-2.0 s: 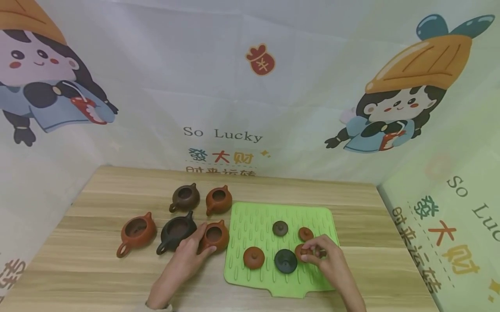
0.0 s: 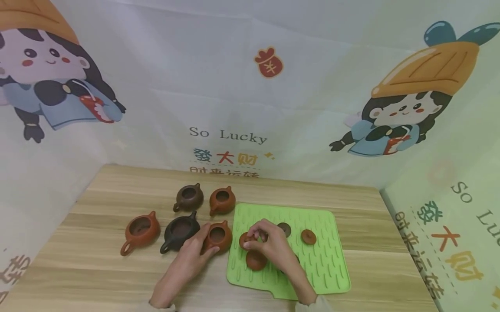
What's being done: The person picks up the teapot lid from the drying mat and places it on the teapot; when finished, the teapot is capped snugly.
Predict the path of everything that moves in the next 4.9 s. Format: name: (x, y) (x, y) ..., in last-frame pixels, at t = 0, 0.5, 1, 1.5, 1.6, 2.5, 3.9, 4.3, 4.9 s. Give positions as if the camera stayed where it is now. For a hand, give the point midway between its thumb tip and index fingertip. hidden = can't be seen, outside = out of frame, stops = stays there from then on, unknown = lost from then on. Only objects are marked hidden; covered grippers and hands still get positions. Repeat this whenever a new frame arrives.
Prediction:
reddish-brown teapot lid: (248, 241) (234, 233) (221, 233) (217, 233) stops
left hand: (212, 228) (212, 229) (212, 229) (212, 230) (212, 230) (213, 230) (181, 221) stops
right hand: (239, 235) (228, 228) (217, 227) (211, 228) (211, 228) (212, 228) (281, 253) stops

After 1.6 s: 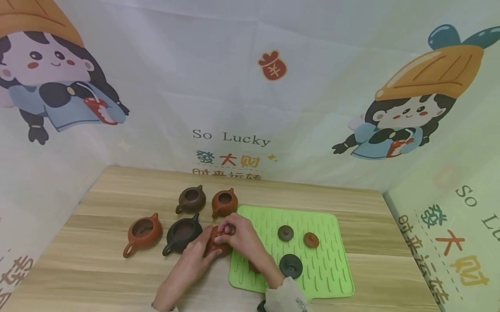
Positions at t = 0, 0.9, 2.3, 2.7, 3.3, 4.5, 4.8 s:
black teapot lid: (291, 266) (291, 266) (291, 265) (291, 266) (291, 266) (277, 253) (266, 249)
left hand: (214, 232) (215, 232) (184, 223) stops
right hand: (213, 230) (214, 230) (284, 256) (284, 257) (283, 257) (270, 245) (261, 241)

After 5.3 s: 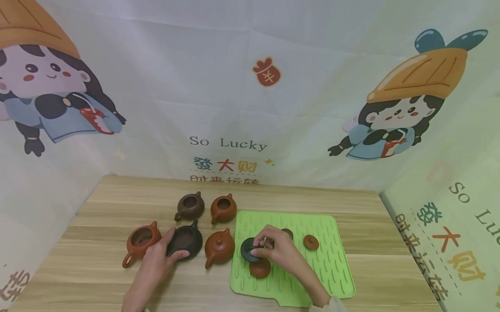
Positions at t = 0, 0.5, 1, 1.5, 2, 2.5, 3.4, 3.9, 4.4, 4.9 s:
black teapot lid: (252, 250) (238, 247) (227, 243) (215, 238) (200, 238) (185, 236) stops
left hand: (182, 233) (182, 233) (182, 232) (182, 233) (182, 233) (182, 233) (182, 234) (181, 233) (183, 232) (172, 228)
right hand: (247, 243) (233, 240) (224, 236) (213, 232) (198, 231) (187, 228) (183, 229) (183, 231) (228, 230) (253, 258)

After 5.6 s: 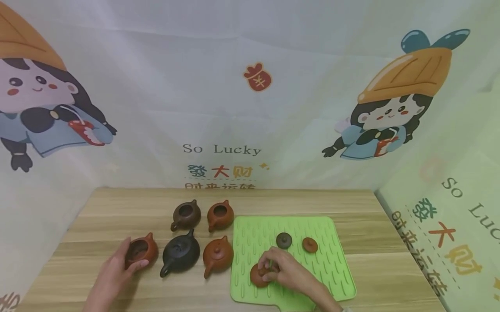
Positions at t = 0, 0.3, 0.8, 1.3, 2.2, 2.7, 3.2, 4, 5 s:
large reddish-brown teapot lid: (260, 275) (261, 275) (260, 274) (253, 266) (229, 257) (220, 252) (198, 253) (179, 249) (150, 244)
right hand: (254, 265) (254, 265) (254, 265) (247, 257) (223, 249) (209, 249) (196, 244) (177, 240) (152, 236)

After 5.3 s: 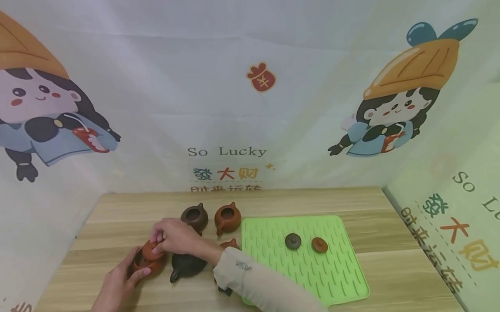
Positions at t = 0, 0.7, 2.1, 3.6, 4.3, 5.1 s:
large reddish-brown teapot lid: (153, 250) (144, 255) stops
left hand: (147, 250) (148, 251) (147, 251) (220, 207) stops
right hand: (156, 241) (147, 246) (237, 228) (305, 239) stops

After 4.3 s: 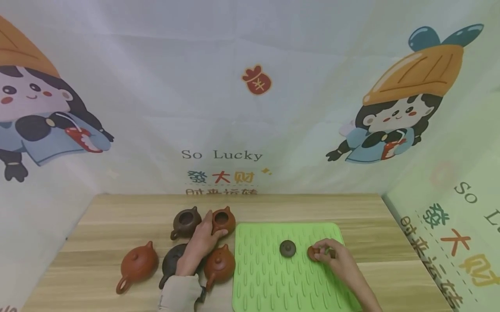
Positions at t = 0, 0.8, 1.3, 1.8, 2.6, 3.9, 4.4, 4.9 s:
small reddish-brown teapot lid: (315, 252) (312, 252) (306, 249) (296, 249) (281, 246) (248, 232) (234, 229) (222, 219)
right hand: (303, 246) (301, 244) (296, 242) (287, 241) (272, 237) (242, 225) (228, 223) (217, 213)

